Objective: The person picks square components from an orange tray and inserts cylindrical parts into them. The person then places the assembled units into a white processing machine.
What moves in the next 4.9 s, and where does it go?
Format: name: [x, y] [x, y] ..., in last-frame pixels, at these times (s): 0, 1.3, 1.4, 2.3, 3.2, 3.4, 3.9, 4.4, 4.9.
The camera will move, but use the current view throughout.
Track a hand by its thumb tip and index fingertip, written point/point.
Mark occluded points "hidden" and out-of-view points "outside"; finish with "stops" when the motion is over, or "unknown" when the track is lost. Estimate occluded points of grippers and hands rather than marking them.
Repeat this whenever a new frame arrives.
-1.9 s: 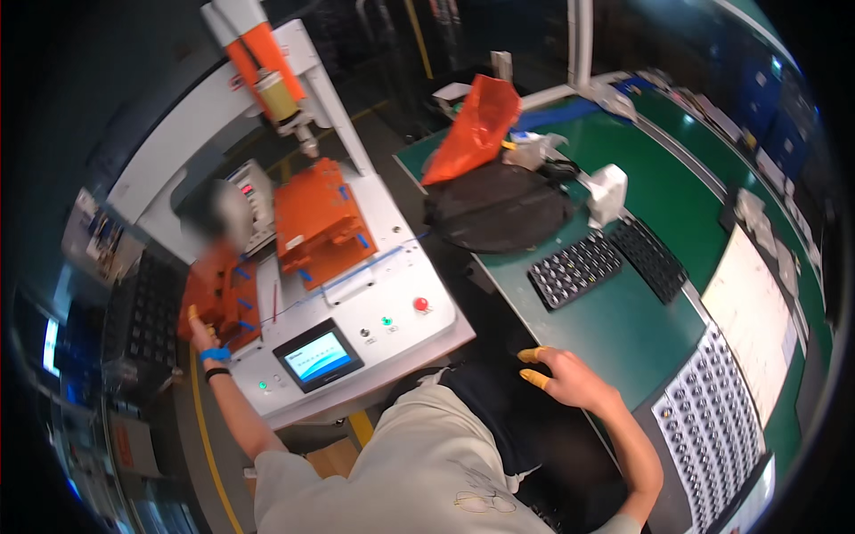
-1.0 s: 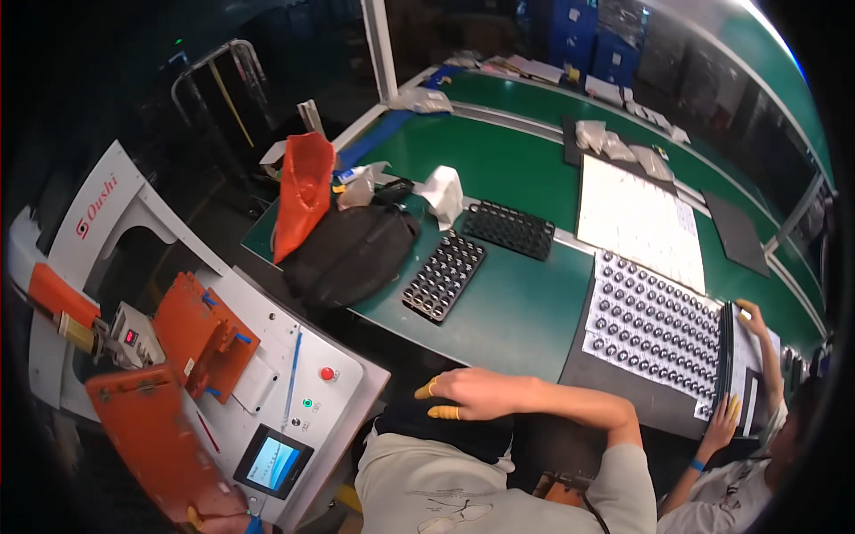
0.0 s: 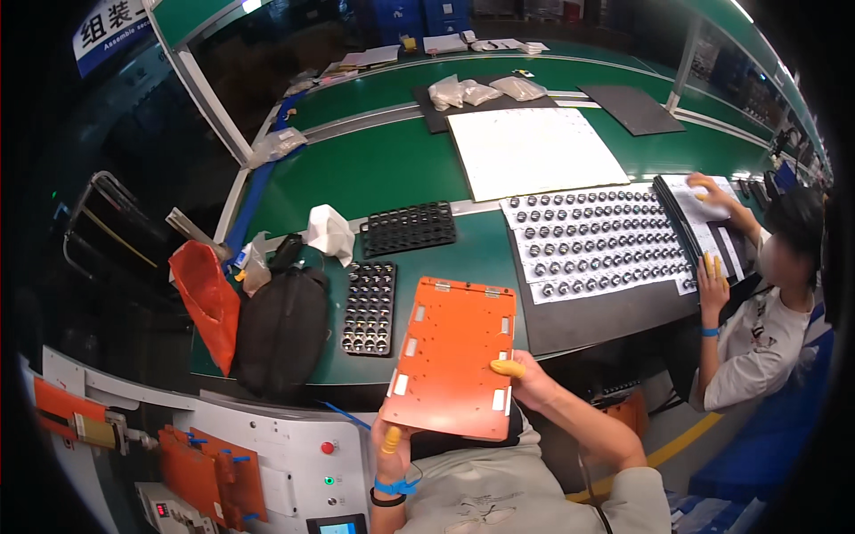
orange hinged fixture tray: [454, 358] [461, 296] [468, 291] [455, 256] [458, 250] stops
white square plate with black cylinder: hidden hidden hidden [491, 264] [490, 264] [485, 259] [561, 310] [561, 324] [561, 324]
white square plate with black cylinder: hidden hidden hidden [496, 294] [496, 294] [488, 288] [536, 310] [580, 330] [621, 310]
left hand: [386, 422]/[400, 398] [440, 374]/[425, 358] [441, 372]/[426, 357] [445, 372]/[424, 358] [440, 371]/[423, 355] [440, 369]/[423, 354] [442, 369]/[423, 354] [440, 370]/[418, 357] [434, 373]/[412, 357]
right hand: [494, 362]/[477, 362] [474, 351]/[459, 321] [470, 331]/[459, 301] [491, 235]/[507, 231] [504, 265]/[510, 265] [498, 254]/[505, 253] [567, 314]/[574, 315] [584, 332]/[600, 325] [626, 315]/[630, 307]

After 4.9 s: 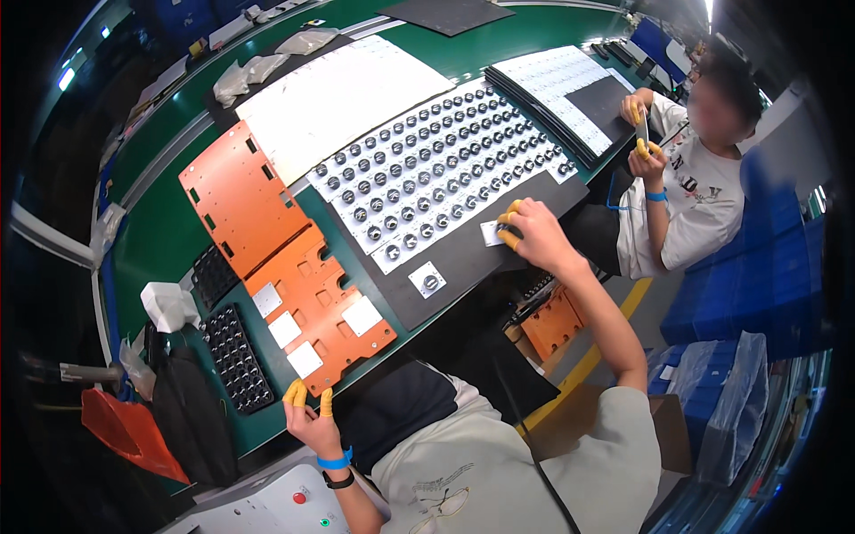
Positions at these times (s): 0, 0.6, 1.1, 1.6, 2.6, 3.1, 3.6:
white square plate with black cylinder: [427, 280] [427, 280] [427, 280] [427, 280] [546, 185] stops
white square plate with black cylinder: [496, 232] [549, 195] [553, 179] stops
left hand: [332, 388]/[303, 382] [327, 392]/[301, 383] [329, 391]/[302, 384] [332, 390]/[304, 383] [338, 396]/[303, 383] [334, 395]/[305, 381] [301, 363]/[300, 370]
right hand: [505, 233]/[505, 223] [554, 200]/[553, 185] [557, 183]/[557, 170] [483, 233]/[490, 223] [549, 191]/[551, 180] [547, 184]/[548, 169] [375, 317]/[398, 309]

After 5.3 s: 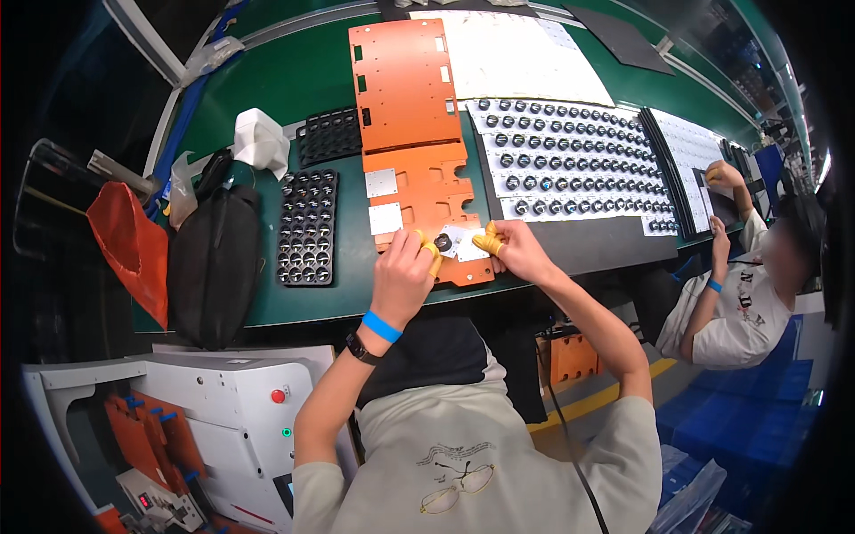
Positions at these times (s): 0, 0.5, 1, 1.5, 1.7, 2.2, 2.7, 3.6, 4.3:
white square plate with black cylinder: [472, 243] [482, 240] [630, 237] [631, 239] [640, 232] [641, 231] [653, 222] stops
white square plate with black cylinder: [446, 242] [447, 241] [437, 239] [429, 241] [429, 243] [430, 243] [500, 256] [632, 231] [635, 227]
left hand: [434, 257]/[425, 260] [430, 257]/[423, 259] [423, 257]/[414, 256] [418, 255]/[407, 255] [418, 256]/[407, 256] [419, 257]/[408, 256] [480, 269]/[509, 271] [446, 296]/[456, 300] [420, 282]/[418, 287]
right hand: [475, 238]/[488, 253] [488, 233]/[496, 249] [637, 252]/[638, 241] [630, 246]/[641, 235] [639, 238]/[649, 228] [640, 234]/[649, 223] [545, 272]/[560, 237] [629, 239]/[638, 227] [632, 235]/[639, 224]

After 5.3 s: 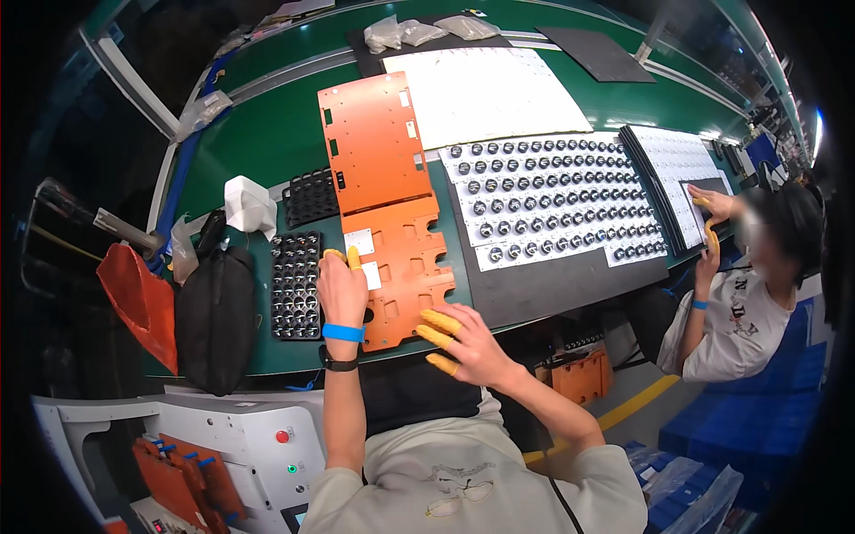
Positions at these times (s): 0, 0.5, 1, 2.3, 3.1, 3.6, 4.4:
white square plate with black cylinder: [369, 276] [369, 276] [363, 276] [387, 330] [441, 350] [447, 348] [567, 282]
white square plate with black cylinder: [359, 242] [359, 243] [358, 243] [407, 280] [604, 262] [606, 258] [609, 254]
left hand: [348, 260]/[338, 259] [346, 257]/[338, 250] [342, 248]/[341, 249] [389, 306]/[408, 291] [437, 306]/[457, 302] [449, 306]/[475, 298] [478, 295]/[463, 264]

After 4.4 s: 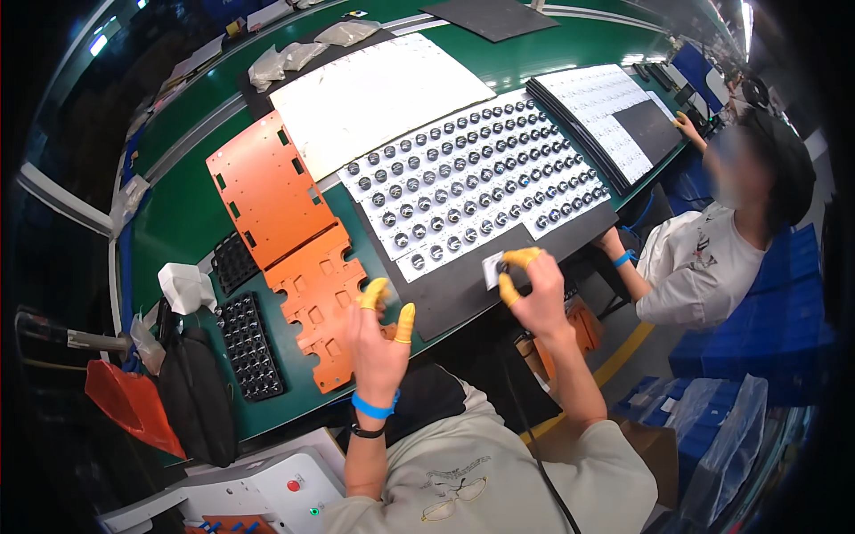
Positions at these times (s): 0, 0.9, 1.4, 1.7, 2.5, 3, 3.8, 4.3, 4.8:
white square plate with black cylinder: [497, 268] [527, 232] [527, 231] [523, 230] hidden hidden hidden hidden hidden
pile of flat white square plates: hidden hidden hidden hidden [414, 47] [410, 46] [329, 127] [348, 127] [311, 129]
left hand: [409, 310]/[384, 284] [401, 313]/[350, 281] [401, 312]/[351, 280] [401, 312]/[351, 281] [399, 337]/[350, 295] [403, 342]/[357, 303] [395, 323]/[351, 288] stops
right hand: [506, 279]/[509, 262] [534, 238]/[536, 221] [536, 237]/[536, 220] [513, 238]/[511, 218] [420, 62]/[429, 55] [396, 56]/[413, 42] [316, 151]/[325, 119] [318, 136]/[323, 132] [330, 124]/[333, 123]

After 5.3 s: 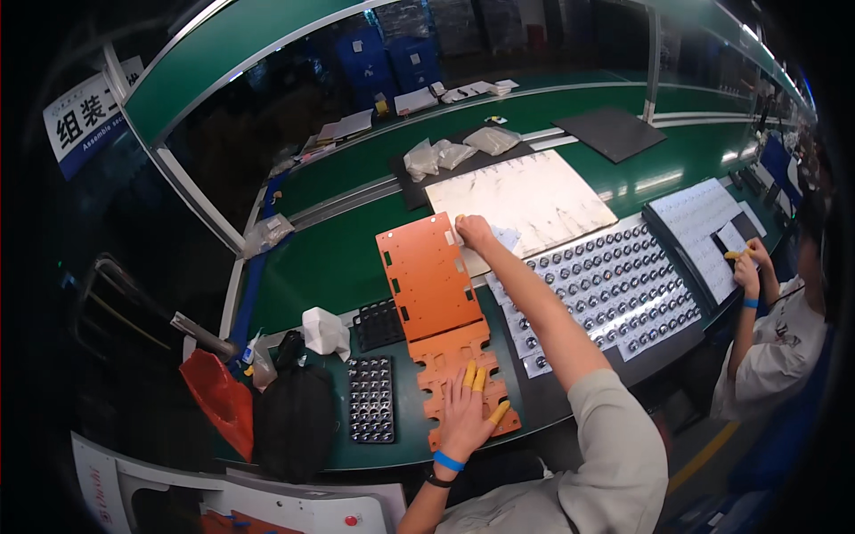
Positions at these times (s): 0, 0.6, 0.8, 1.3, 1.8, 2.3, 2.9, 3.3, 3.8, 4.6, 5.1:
flat white square plate: [460, 235] [476, 247] [460, 348] [465, 364] [466, 368] [465, 367] [467, 367] [469, 367] [473, 372] stops
flat white square plate: hidden hidden hidden hidden hidden [477, 238] [492, 223] [469, 358] [476, 366] stops
left hand: [506, 402]/[480, 370] [469, 379]/[450, 351] [445, 340]/[468, 323] [452, 343]/[466, 341] [450, 347]/[468, 344] [450, 345]/[467, 342] [445, 344]/[468, 338] [445, 341]/[479, 330] [459, 345]/[479, 343] stops
right hand: [467, 231]/[465, 226] [477, 252]/[471, 239] [476, 359]/[461, 338] [483, 244]/[492, 229] [483, 246]/[485, 242] [483, 239]/[479, 232] [499, 223]/[491, 210] [485, 371]/[475, 359] [472, 305]/[479, 292] [505, 259]/[503, 243] [506, 241]/[509, 241]

